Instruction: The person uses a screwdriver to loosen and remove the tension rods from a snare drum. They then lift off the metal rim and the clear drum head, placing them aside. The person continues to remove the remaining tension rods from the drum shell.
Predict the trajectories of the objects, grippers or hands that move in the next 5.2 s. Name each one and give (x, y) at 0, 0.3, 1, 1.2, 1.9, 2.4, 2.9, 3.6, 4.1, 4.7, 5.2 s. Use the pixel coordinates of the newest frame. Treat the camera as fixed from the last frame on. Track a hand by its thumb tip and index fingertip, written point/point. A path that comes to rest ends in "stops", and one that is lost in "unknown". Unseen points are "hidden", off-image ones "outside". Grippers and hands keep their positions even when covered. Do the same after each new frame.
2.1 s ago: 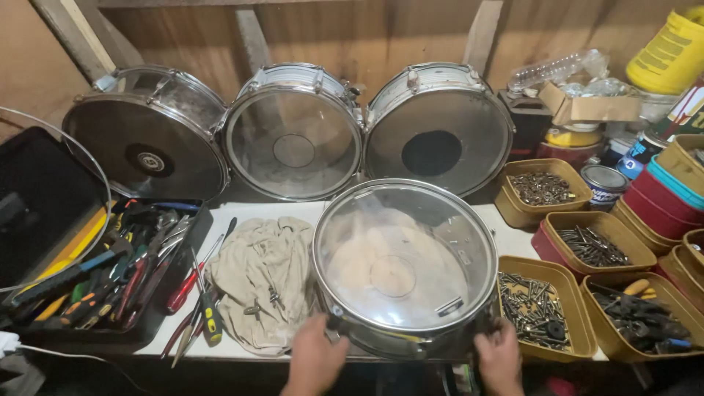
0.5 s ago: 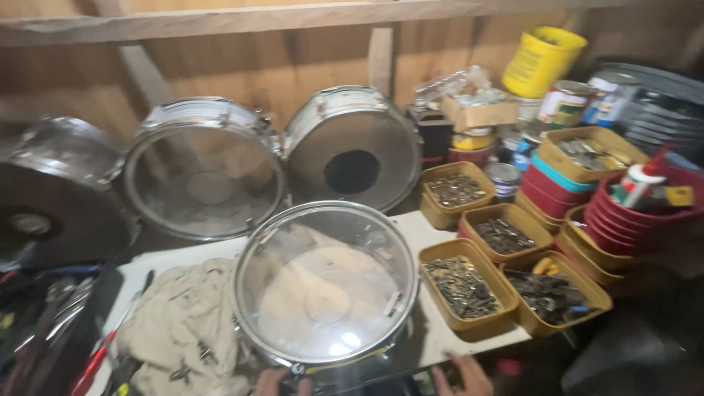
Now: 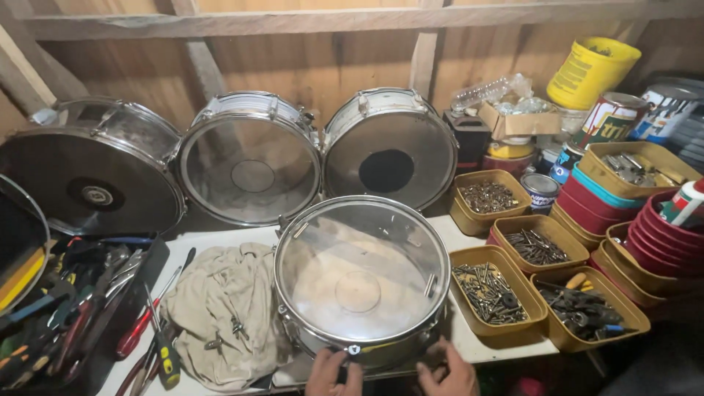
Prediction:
dark-handled screwdriver: (436, 361) (427, 362) (389, 361) (391, 361) hidden hidden hidden (385, 361) hidden hidden (388, 363)
left hand: (352, 362)/(354, 359) (380, 348)/(368, 357) (375, 348)/(365, 351) (364, 346)/(364, 343) (373, 347)/(365, 342) (382, 342)/(366, 337) (377, 349)/(365, 340) (380, 336)/(366, 333) (373, 338)/(362, 339) (385, 346)/(367, 333) (376, 345)/(367, 333)
right hand: (421, 367)/(431, 346) (408, 353)/(413, 344) (378, 355)/(373, 352) (377, 361)/(378, 355) (378, 353)/(370, 361) (384, 349)/(374, 356) (377, 357)/(376, 348) (378, 340)/(374, 364) (369, 347)/(371, 361) (369, 357)/(370, 356) (378, 350)/(374, 354)

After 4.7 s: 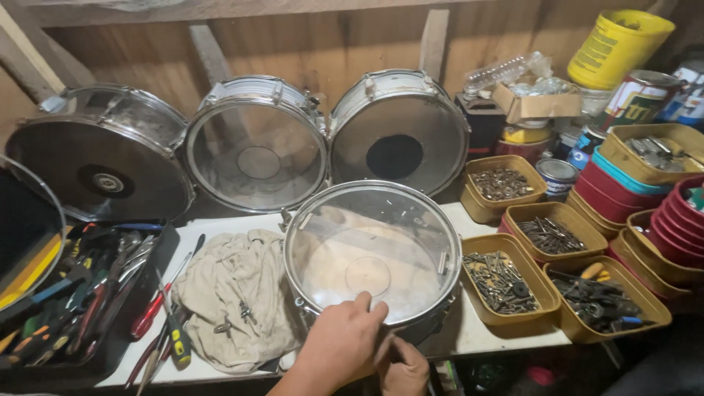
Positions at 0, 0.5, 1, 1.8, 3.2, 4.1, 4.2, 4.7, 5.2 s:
dark-handled screwdriver: hidden (396, 352) (394, 350) (391, 351) hidden (432, 362) (434, 360) (425, 365) (451, 334)
left hand: (393, 336)/(375, 323) (384, 335)/(375, 322) (386, 333)/(370, 324) (378, 331)/(370, 321) (373, 340)/(374, 332) (243, 337)/(236, 336) (239, 348)/(235, 341) (309, 325)/(302, 310) (357, 348)/(341, 352)
right hand: (377, 345)/(378, 344) (386, 339)/(382, 343) (381, 345)/(381, 343) (382, 346)/(381, 340) (377, 344)/(381, 346) (411, 353)/(419, 348) (413, 353)/(422, 346) (403, 359)/(434, 337) (447, 315)/(445, 295)

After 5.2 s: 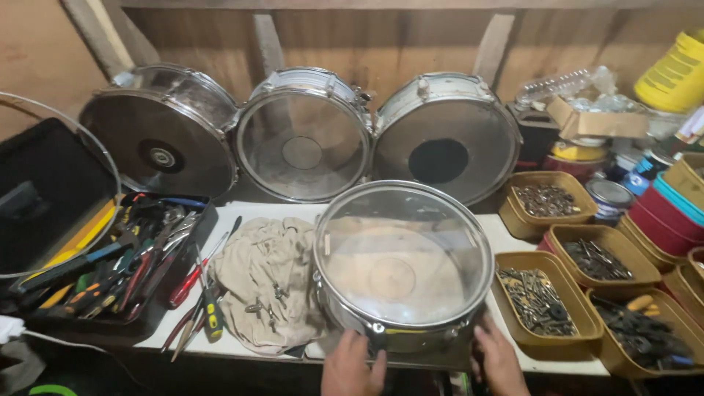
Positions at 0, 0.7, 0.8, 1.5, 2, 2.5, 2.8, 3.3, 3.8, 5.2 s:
dark-handled screwdriver: (479, 350) (417, 355) (416, 352) (416, 352) (415, 353) (417, 354) (417, 354) (419, 355) (417, 354) hidden
left hand: (383, 350)/(366, 352) (393, 342)/(392, 336) (401, 339)/(398, 333) (414, 332)/(399, 333) (403, 328)/(397, 327) (406, 330)/(402, 326) (404, 337)/(401, 328) (406, 336)/(402, 328) (402, 332)/(401, 327) (415, 338)/(404, 323)
right hand: (477, 329)/(476, 309) (405, 340)/(409, 339) (403, 342)/(409, 337) (409, 340)/(405, 337) (405, 335)/(404, 344) (407, 340)/(409, 339) (408, 351)/(405, 346) (404, 348)/(408, 340) (409, 350)/(407, 341) (405, 341)/(402, 343)

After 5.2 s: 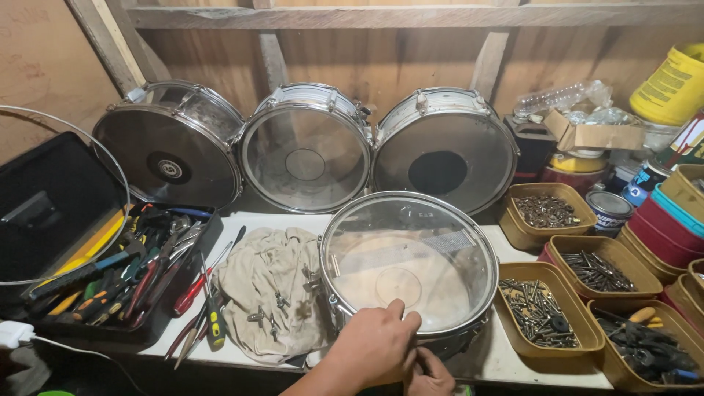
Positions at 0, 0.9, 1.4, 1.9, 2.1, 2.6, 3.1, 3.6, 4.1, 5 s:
dark-handled screwdriver: hidden hidden (418, 360) (419, 363) (419, 365) (425, 364) (443, 380) (444, 385) (476, 358) (423, 365)
left hand: (417, 345)/(405, 330) (413, 343)/(405, 330) (421, 335)/(403, 329) (425, 350)/(405, 326) (397, 349)/(401, 338) (381, 302)/(383, 290) (280, 327)/(279, 322) (334, 327)/(322, 329) (384, 364)/(370, 344) (311, 311)/(310, 288)
right hand: (407, 350)/(404, 352) (409, 350)/(409, 349) (409, 341)/(407, 349) (406, 369)/(404, 363) (406, 348)/(408, 357) (402, 354)/(417, 355) (422, 369)/(429, 368) (423, 376)/(458, 360) (474, 333)/(468, 326) (407, 358)/(413, 355)

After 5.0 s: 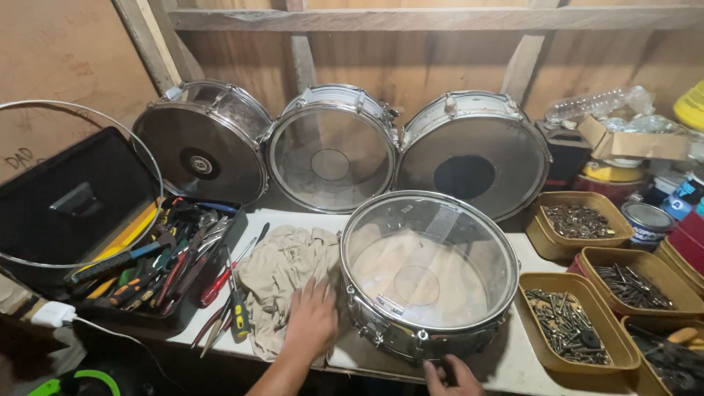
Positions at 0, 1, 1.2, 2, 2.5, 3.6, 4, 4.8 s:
dark-handled screwdriver: (444, 372) (429, 356) (428, 357) hidden hidden (448, 373) stops
left hand: (334, 310)/(333, 287) (420, 338)/(418, 323) (427, 343)/(419, 338) (443, 357)/(435, 352) (439, 347)/(438, 345) (445, 349)/(440, 341) (446, 353)/(437, 341) (443, 343)/(437, 339)
right hand: (428, 363)/(434, 361) (419, 345)/(419, 343) (422, 352)/(419, 349) (441, 372)/(435, 362) (439, 363)/(437, 360) (426, 371)/(435, 354) (432, 378)/(433, 355) (437, 390)/(437, 348)

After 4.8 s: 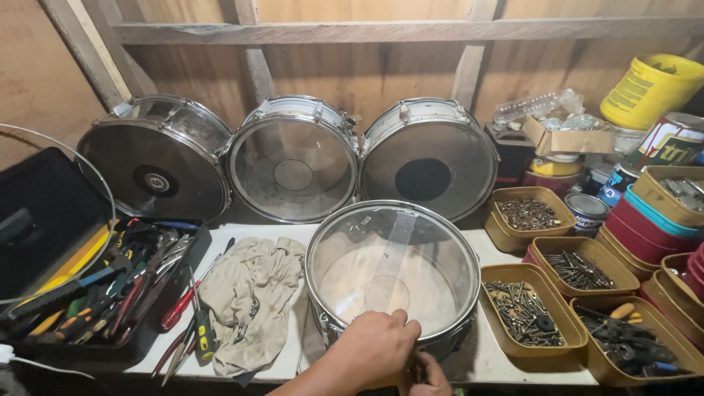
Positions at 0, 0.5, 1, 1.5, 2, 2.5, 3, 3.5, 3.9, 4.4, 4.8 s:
beige cloth rag: (251, 303) (251, 303) (251, 303) (251, 303) (251, 303) (251, 303) (251, 303) (251, 303) (248, 288) (251, 304) (251, 304)
dark-handled screwdriver: (417, 373) (417, 370) hidden hidden hidden hidden hidden (423, 377) (431, 384) outside (474, 340)
left hand: (408, 343)/(401, 340) (408, 349)/(401, 342) (410, 353)/(397, 344) (416, 357)/(400, 343) (410, 367)/(405, 344) (407, 362)/(406, 353) (413, 352)/(407, 347) (259, 317)/(258, 313) (284, 322)/(284, 305) (327, 347)/(316, 349) (377, 384)/(366, 376)
right hand: (410, 392)/(407, 350) (393, 363)/(407, 356) (404, 376)/(400, 365) (403, 381)/(400, 367) (411, 389)/(401, 377) (398, 368)/(403, 366) (395, 368)/(405, 374) (402, 369)/(413, 370) (410, 376)/(424, 364) (417, 389)/(444, 367) (466, 336)/(469, 312)

